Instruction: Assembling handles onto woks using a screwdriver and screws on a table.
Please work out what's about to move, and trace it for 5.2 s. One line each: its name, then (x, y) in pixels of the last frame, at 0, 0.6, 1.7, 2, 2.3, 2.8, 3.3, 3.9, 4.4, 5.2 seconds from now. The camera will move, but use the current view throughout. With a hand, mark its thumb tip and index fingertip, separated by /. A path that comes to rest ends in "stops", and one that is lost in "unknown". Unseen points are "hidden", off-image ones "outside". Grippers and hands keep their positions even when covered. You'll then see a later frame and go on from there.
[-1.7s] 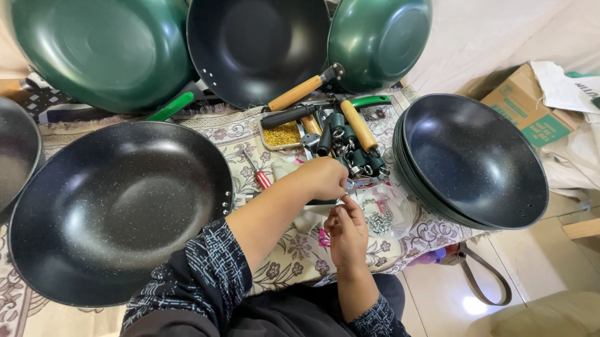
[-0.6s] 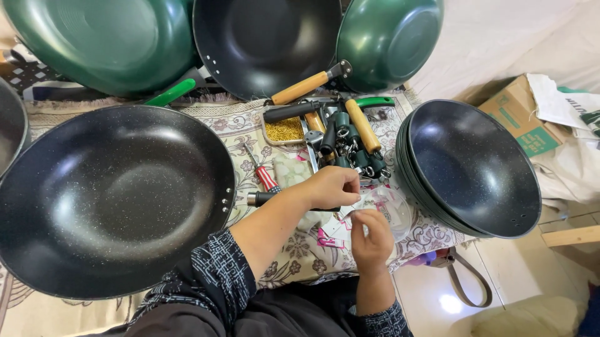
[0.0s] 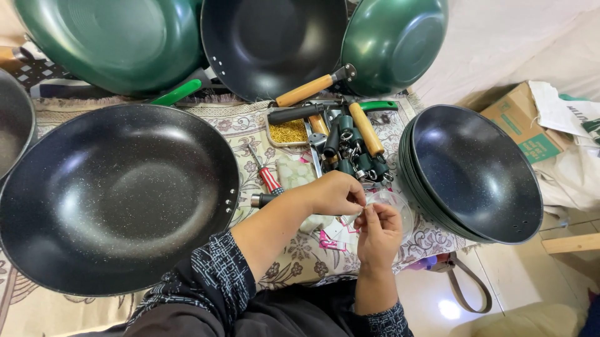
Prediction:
left hand: (356, 209)/(362, 207) (356, 208)/(358, 207) (356, 207)/(366, 198) (356, 206)/(369, 198) (355, 201)/(367, 196) (357, 198)/(362, 196) (358, 201)/(361, 200) (360, 207)/(363, 205) stops
right hand: (372, 208)/(377, 206) (356, 212)/(364, 207) (370, 210)/(367, 210) (372, 211)/(367, 213) (369, 211)/(365, 212) (372, 210)/(367, 211) (368, 209)/(362, 213) (366, 209)/(360, 215) (361, 212)/(363, 208) (370, 210)/(372, 210)

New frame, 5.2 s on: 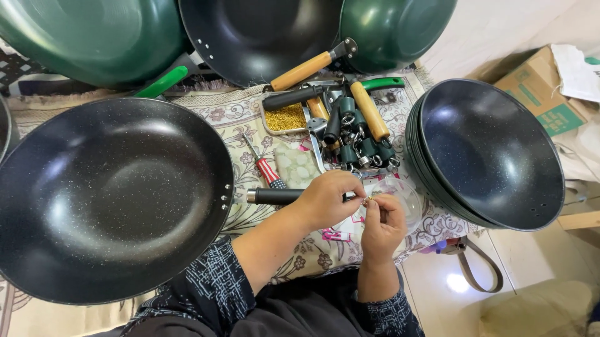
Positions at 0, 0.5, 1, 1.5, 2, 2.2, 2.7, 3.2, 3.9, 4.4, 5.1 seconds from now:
small metal screw: (366, 199) (363, 199) (363, 199) (361, 199) (359, 204) stops
left hand: (359, 198)/(362, 197) (357, 200)/(363, 197) (357, 201)/(363, 196) (355, 200)/(360, 197) (353, 200)/(362, 196) (352, 203)/(363, 198) (352, 208)/(359, 202) stops
right hand: (370, 201)/(373, 202) (365, 202)/(369, 203) (361, 203)/(366, 203) (358, 201)/(363, 203) (359, 205)/(360, 207) (358, 208)/(359, 208) (358, 211)/(360, 212) (356, 211)/(356, 212) (360, 209)/(362, 207) stops

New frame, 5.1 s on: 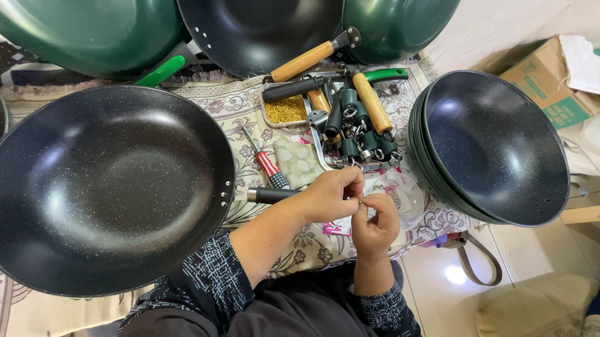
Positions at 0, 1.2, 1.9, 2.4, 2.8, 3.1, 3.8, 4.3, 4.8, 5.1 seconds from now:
black wok handle with green end: (275, 196) (275, 196) (298, 195) (297, 193) (298, 187) (298, 183) (303, 187) stops
left hand: (354, 204)/(357, 198) (353, 206)/(356, 200) (326, 205)/(338, 188) (326, 204)/(338, 185) (326, 198)/(339, 178) (328, 187)/(334, 175) (315, 241)/(324, 231) (292, 244)/(300, 230) (296, 241)/(303, 233) (295, 237)/(303, 228)
right hand: (362, 200)/(361, 202) (362, 212)/(363, 211) (350, 227)/(364, 214) (334, 202)/(360, 195) (345, 223)/(368, 200) (343, 224)/(358, 206) (338, 225)/(346, 213) (370, 221)/(374, 212) (325, 202)/(348, 202) (337, 217)/(348, 208)

